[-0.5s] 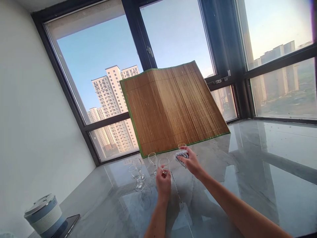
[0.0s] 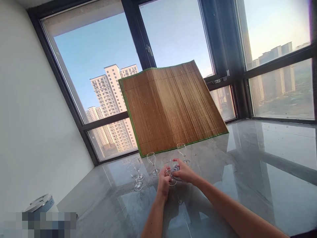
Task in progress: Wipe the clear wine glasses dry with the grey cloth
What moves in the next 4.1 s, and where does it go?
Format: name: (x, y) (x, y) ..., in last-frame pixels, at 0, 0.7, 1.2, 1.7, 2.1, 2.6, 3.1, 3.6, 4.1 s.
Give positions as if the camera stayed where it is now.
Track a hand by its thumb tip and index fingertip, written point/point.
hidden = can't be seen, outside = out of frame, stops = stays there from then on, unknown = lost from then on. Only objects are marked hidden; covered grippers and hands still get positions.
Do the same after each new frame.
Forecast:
grey cloth: (175, 169) (186, 163) (189, 161) (194, 163) (190, 167) (170, 169) (173, 169) (171, 171) (173, 170)
clear wine glass: (168, 171) (182, 161) (186, 160) stops
clear wine glass: (135, 178) (135, 178) (133, 177) (135, 173) (149, 172) (162, 174) (165, 171) stops
left hand: (172, 179)/(171, 167) (150, 174)/(145, 168) (139, 176)/(129, 178) (141, 174)/(132, 174) (151, 172)/(148, 168) (164, 180)/(168, 170) (163, 179)/(166, 167) stops
right hand: (174, 175)/(172, 163) (183, 167)/(182, 164) (188, 164)/(187, 162) (194, 166)/(195, 160) (186, 166)/(187, 159) (170, 171)/(166, 161) (174, 170)/(172, 158) (176, 163)/(172, 161) (176, 164)/(174, 163)

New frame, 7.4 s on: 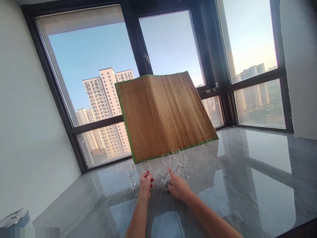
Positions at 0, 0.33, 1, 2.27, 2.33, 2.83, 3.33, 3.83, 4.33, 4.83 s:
grey cloth: (167, 180) (167, 180) (165, 173) (166, 174) (166, 174) (164, 175) stops
clear wine glass: (147, 173) (148, 174) (156, 175) (161, 176) (161, 176) (159, 177) (159, 177) hidden hidden hidden
left hand: (153, 173)/(149, 172) (153, 174)/(151, 175) (157, 182)/(162, 176) (172, 181)/(175, 179) (171, 182)/(174, 183) (170, 184)/(172, 183) (171, 185)/(170, 185) unknown
right hand: (172, 185)/(168, 168) (170, 183)/(167, 172) (172, 177)/(165, 163) (169, 179)/(165, 165) (169, 179)/(165, 165) (167, 181)/(163, 167) stops

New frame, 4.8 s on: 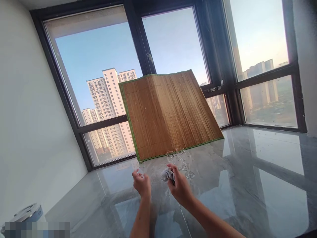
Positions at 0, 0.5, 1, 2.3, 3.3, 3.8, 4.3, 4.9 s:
grey cloth: (168, 175) (171, 171) (172, 172) (200, 157) stops
clear wine glass: (141, 172) (163, 173) (162, 171) (184, 179) (184, 178) (183, 176) (181, 175) (176, 174)
left hand: (143, 175)/(138, 170) (162, 179)/(167, 168) (159, 175)/(161, 166) (177, 180)/(175, 173) (189, 191)/(187, 180) (190, 188)/(187, 174) (190, 185)/(185, 172) (181, 182)/(180, 172)
right hand: (172, 180)/(167, 167) (175, 174)/(171, 163) (174, 177)/(170, 163) (201, 159)/(202, 152) stops

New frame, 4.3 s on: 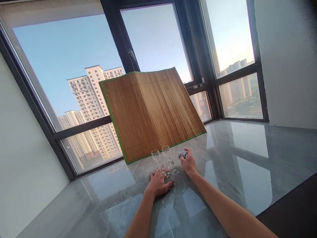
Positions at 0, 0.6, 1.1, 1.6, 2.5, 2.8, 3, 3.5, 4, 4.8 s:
grey cloth: (183, 154) (184, 155) (184, 155) (184, 155) (188, 159) stops
clear wine glass: (172, 161) (172, 161) (172, 161) (172, 161) (172, 161) (172, 161) (173, 161) (157, 167) (137, 171) (137, 170)
clear wine glass: (163, 168) (158, 167) (147, 169) (128, 175) (129, 174) (127, 176) stops
clear wine glass: (157, 161) (154, 162) (143, 165) (125, 173) (125, 172) (123, 174) stops
clear wine glass: (166, 173) (162, 173) (149, 174) (129, 181) stops
left hand: (174, 182)/(171, 170) (166, 181)/(166, 171) (154, 184)/(155, 174) (135, 189)/(137, 180) (135, 191)/(137, 182) (135, 191)/(137, 182) (135, 191)/(137, 182) (135, 192)/(137, 183) (134, 194)/(136, 183) (133, 196)/(137, 186)
right hand: (183, 157)/(184, 150) (184, 157)/(185, 150) (184, 157)/(185, 150) (183, 157)/(185, 150) (183, 160)/(180, 153) (178, 163)/(176, 162) (174, 165)/(175, 162) (160, 172)/(158, 172) (141, 175)/(140, 175) (165, 161)/(171, 153)

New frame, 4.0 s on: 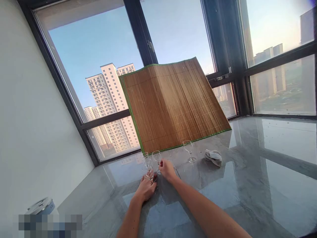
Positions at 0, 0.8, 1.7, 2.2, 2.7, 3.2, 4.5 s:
grey cloth: (213, 157) (213, 157) (213, 157) (209, 155) (200, 158) (200, 157) (197, 157)
clear wine glass: (189, 152) (189, 151) (161, 168) stops
clear wine glass: (150, 173) (150, 173) (150, 173) (150, 173) (149, 174) hidden (158, 189)
right hand: (161, 167)/(160, 166) (186, 155)/(192, 148) (162, 171)/(161, 166) (212, 155)/(208, 146) (202, 162)/(199, 155) (205, 159)/(198, 156) (200, 159)/(195, 146)

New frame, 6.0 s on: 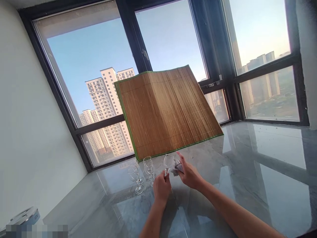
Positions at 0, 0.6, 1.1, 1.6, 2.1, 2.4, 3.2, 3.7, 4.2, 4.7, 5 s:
grey cloth: (179, 168) (181, 164) (180, 168) (181, 173) (182, 166) (180, 166) (174, 173) (175, 173) (186, 162) (188, 161) (192, 158)
clear wine glass: (168, 165) (171, 171) (172, 172) (172, 176) (172, 172) (171, 172) (168, 167) (169, 167) (181, 158) (183, 157) (183, 158)
left hand: (167, 174)/(169, 177) (166, 179)/(168, 175) (165, 180)/(168, 177) (161, 179)/(166, 179) (166, 180)/(168, 177) (164, 181)/(166, 183) (171, 178)/(167, 169) (177, 179)/(171, 172) (155, 176)/(150, 178) (159, 178)/(155, 176) (158, 177)/(154, 175)
right hand: (179, 171)/(177, 152) (188, 168)/(179, 152) (180, 164)/(176, 155) (179, 170)/(177, 159) (180, 163)/(179, 155) (178, 164)/(175, 154) (173, 174)/(171, 166) (173, 177)/(171, 166) (185, 165)/(185, 157) (187, 162)/(191, 153) (192, 158)/(201, 147)

